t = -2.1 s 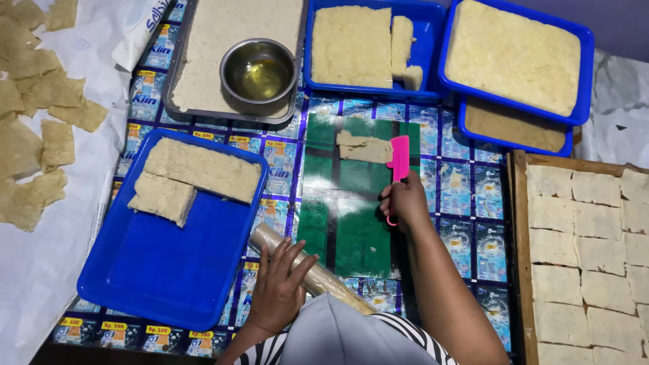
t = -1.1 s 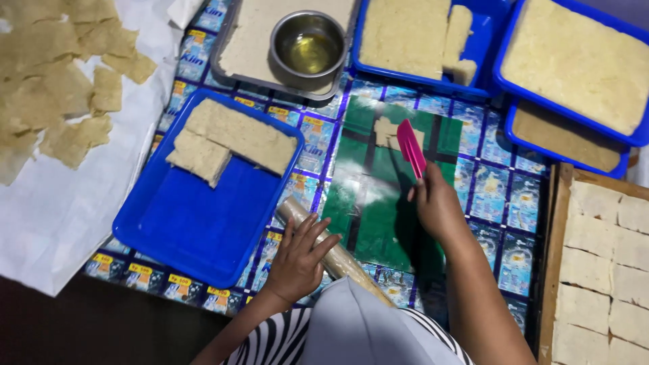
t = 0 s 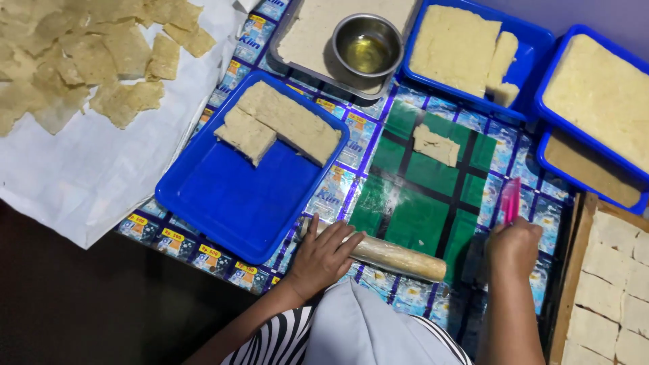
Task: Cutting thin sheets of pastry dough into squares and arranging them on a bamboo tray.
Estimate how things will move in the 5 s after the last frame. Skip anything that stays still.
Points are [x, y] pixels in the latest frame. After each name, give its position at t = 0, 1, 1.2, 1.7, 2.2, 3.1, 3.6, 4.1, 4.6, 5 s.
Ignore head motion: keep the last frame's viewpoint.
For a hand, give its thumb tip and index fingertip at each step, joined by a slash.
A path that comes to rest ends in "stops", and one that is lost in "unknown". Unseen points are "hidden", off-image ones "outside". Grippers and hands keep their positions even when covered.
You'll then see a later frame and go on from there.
pink plastic spatula: [511, 206] [268, 144] [266, 142] [277, 138] [494, 148] [524, 140] [519, 141] [561, 210] [582, 193] [607, 173]
plastic-wrapped wooden rolling pin: [373, 250] [332, 236] [330, 238] [354, 242] [381, 254] [389, 253] [389, 251] [401, 247] [466, 164] [458, 162]
short thick block of dough: [245, 135] [247, 131] [246, 128] [246, 124] [461, 133] [468, 149] stops
left hand: [350, 256]/[361, 231] [345, 269]/[345, 258] [345, 274]/[346, 259] [349, 263]/[354, 249] [342, 262]/[357, 238] [358, 261]/[365, 229] [357, 260]/[367, 228] [364, 250]/[379, 222] [449, 166]/[467, 140] [439, 135]/[428, 135]
right hand: [503, 225]/[511, 228] [284, 154]/[283, 162] [275, 147]/[275, 158] [281, 143]/[278, 154] [486, 151]/[485, 161] [523, 160]/[526, 158] [474, 172]/[505, 166] [544, 238]/[551, 226] [511, 164]/[516, 182] [496, 148]/[499, 167]

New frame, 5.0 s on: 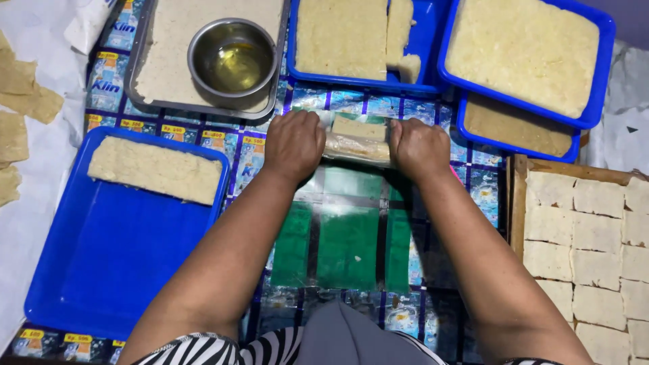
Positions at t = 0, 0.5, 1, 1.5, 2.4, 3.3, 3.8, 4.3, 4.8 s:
plastic-wrapped wooden rolling pin: [355, 148] [353, 158] [351, 165] [349, 173] [349, 175] [345, 176] [342, 182] [336, 192] [339, 181]
left hand: [323, 126]/[314, 128] [316, 131]/[311, 133] [317, 155]/[310, 150] [310, 153]/[307, 119] [311, 164]/[305, 129] [306, 140]/[296, 106] [307, 154]/[299, 125] [302, 179]/[294, 149] [303, 161]/[290, 128]
right hand: [391, 122]/[402, 138] [390, 133]/[402, 151] [389, 152]/[397, 150] [389, 157]/[404, 136] [391, 171]/[409, 145] [387, 148]/[409, 125] [379, 166]/[404, 140] [369, 197]/[399, 168] [374, 175]/[401, 149]

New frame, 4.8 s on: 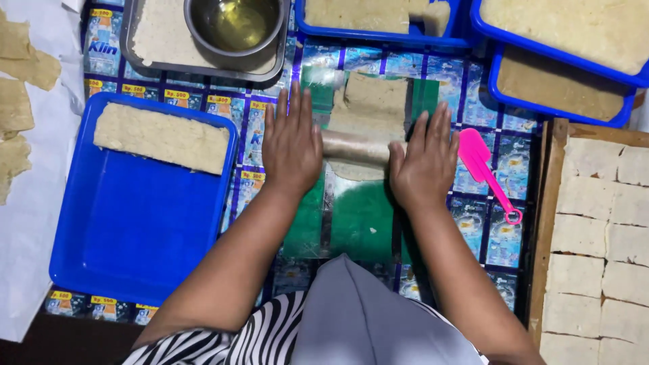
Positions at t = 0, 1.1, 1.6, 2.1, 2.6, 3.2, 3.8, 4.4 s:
pink plastic spatula: [484, 169] [484, 169] [469, 162] [477, 177] [423, 190] [402, 191] [404, 174] [406, 147]
plastic-wrapped wooden rolling pin: [355, 149] [360, 150] [358, 189] [339, 242] [328, 257] [323, 254] stops
left hand: [316, 126]/[303, 90] [321, 110]/[314, 73] [318, 192]/[320, 167] [312, 246]/[305, 216] [314, 262]/[300, 225] [317, 259]/[301, 225] stops
right hand: [393, 142]/[425, 114] [403, 121]/[428, 97] [458, 179]/[465, 164] [472, 201]/[487, 195] [417, 212]/[424, 212] [397, 215]/[405, 212] [398, 201]/[409, 194] [398, 174]/[408, 172]

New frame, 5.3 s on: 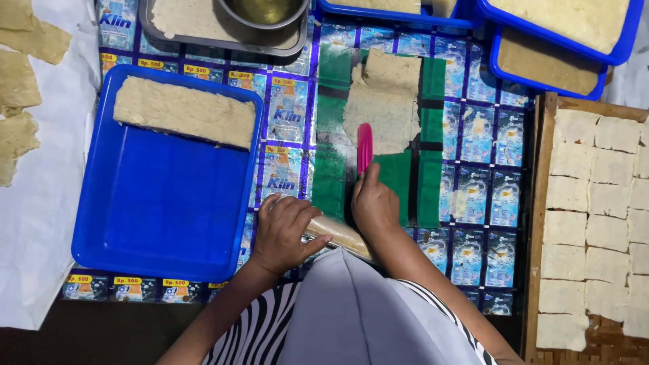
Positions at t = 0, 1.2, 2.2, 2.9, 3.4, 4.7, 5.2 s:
pink plastic spatula: [364, 152] [360, 116] [439, 101] [430, 102] [426, 103] [421, 99] [423, 138]
plastic-wrapped wooden rolling pin: [331, 231] [324, 226] [340, 227] [345, 226] [345, 225] [344, 229] [347, 230]
left hand: [334, 237]/[320, 211] [330, 232]/[318, 208] [341, 229]/[326, 211] stops
right hand: [361, 179]/[369, 176] [355, 146]/[364, 142] [459, 108]/[460, 108] [452, 105]/[453, 108] [446, 103]/[450, 109] [438, 100]/[445, 107] [442, 137]/[443, 141]

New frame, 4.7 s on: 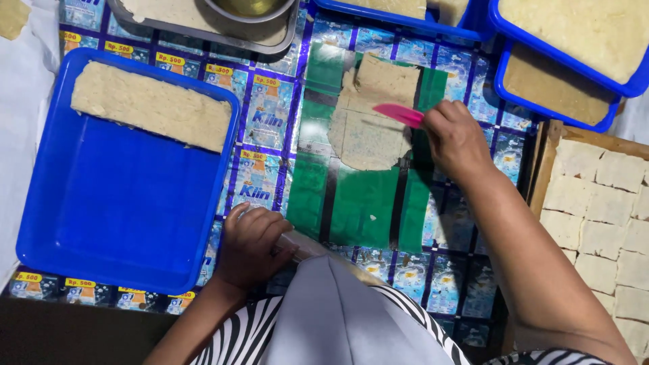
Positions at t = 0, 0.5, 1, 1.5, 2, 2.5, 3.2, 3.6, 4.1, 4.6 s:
pink plastic spatula: [406, 116] [404, 156] [400, 156] [385, 153] [362, 148] [447, 156] [378, 170] [339, 156] [392, 68] [427, 189]
plastic-wrapped wooden rolling pin: [307, 247] [310, 249] [308, 249] [306, 248] [302, 247] [306, 251] [303, 262] [298, 259] [298, 254] [297, 254]
left hand: [301, 247]/[290, 225] [304, 248]/[290, 227] [304, 247]/[288, 227] [302, 247]/[288, 225] [301, 245]/[286, 225] [293, 245]/[284, 224] [284, 246]/[278, 227] stops
right hand: [423, 119]/[430, 127] [424, 158]/[424, 162] [420, 158]/[422, 164] [405, 154]/[403, 159] [380, 150]/[383, 155] [454, 170]/[454, 182] [388, 170]/[397, 176] [356, 159]/[361, 170] [421, 88]/[403, 69] [431, 191]/[424, 194]

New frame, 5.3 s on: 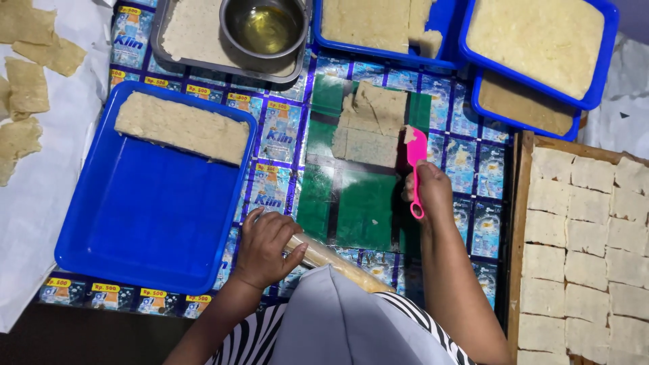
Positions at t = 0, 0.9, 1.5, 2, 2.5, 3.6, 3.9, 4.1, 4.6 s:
pink plastic spatula: [417, 162] [339, 201] [335, 154] [372, 106] [437, 143] [381, 177] [376, 165] [384, 175] [379, 169]
plastic-wrapped wooden rolling pin: [321, 257] [309, 253] [303, 246] [301, 243] [306, 243] [325, 251] stops
thin cut dough square: [371, 148] [371, 148] [371, 148] [371, 148] [371, 148] [375, 153] [364, 148] [362, 154] [317, 142]
left hand: [307, 243]/[299, 231] [305, 242]/[297, 229] [304, 241]/[298, 228] [303, 240]/[294, 226] [304, 242]/[297, 226] [354, 144]/[362, 141] [357, 130]/[361, 143] [362, 141]/[354, 142] [308, 129]/[310, 126]
right hand: [422, 167]/[412, 165] [345, 206]/[340, 204] [342, 154]/[335, 161] [381, 95]/[380, 111] [443, 154]/[445, 155] [384, 176]/[377, 181] [376, 184]/[382, 186] [385, 182]/[386, 189] [353, 182]/[356, 191]

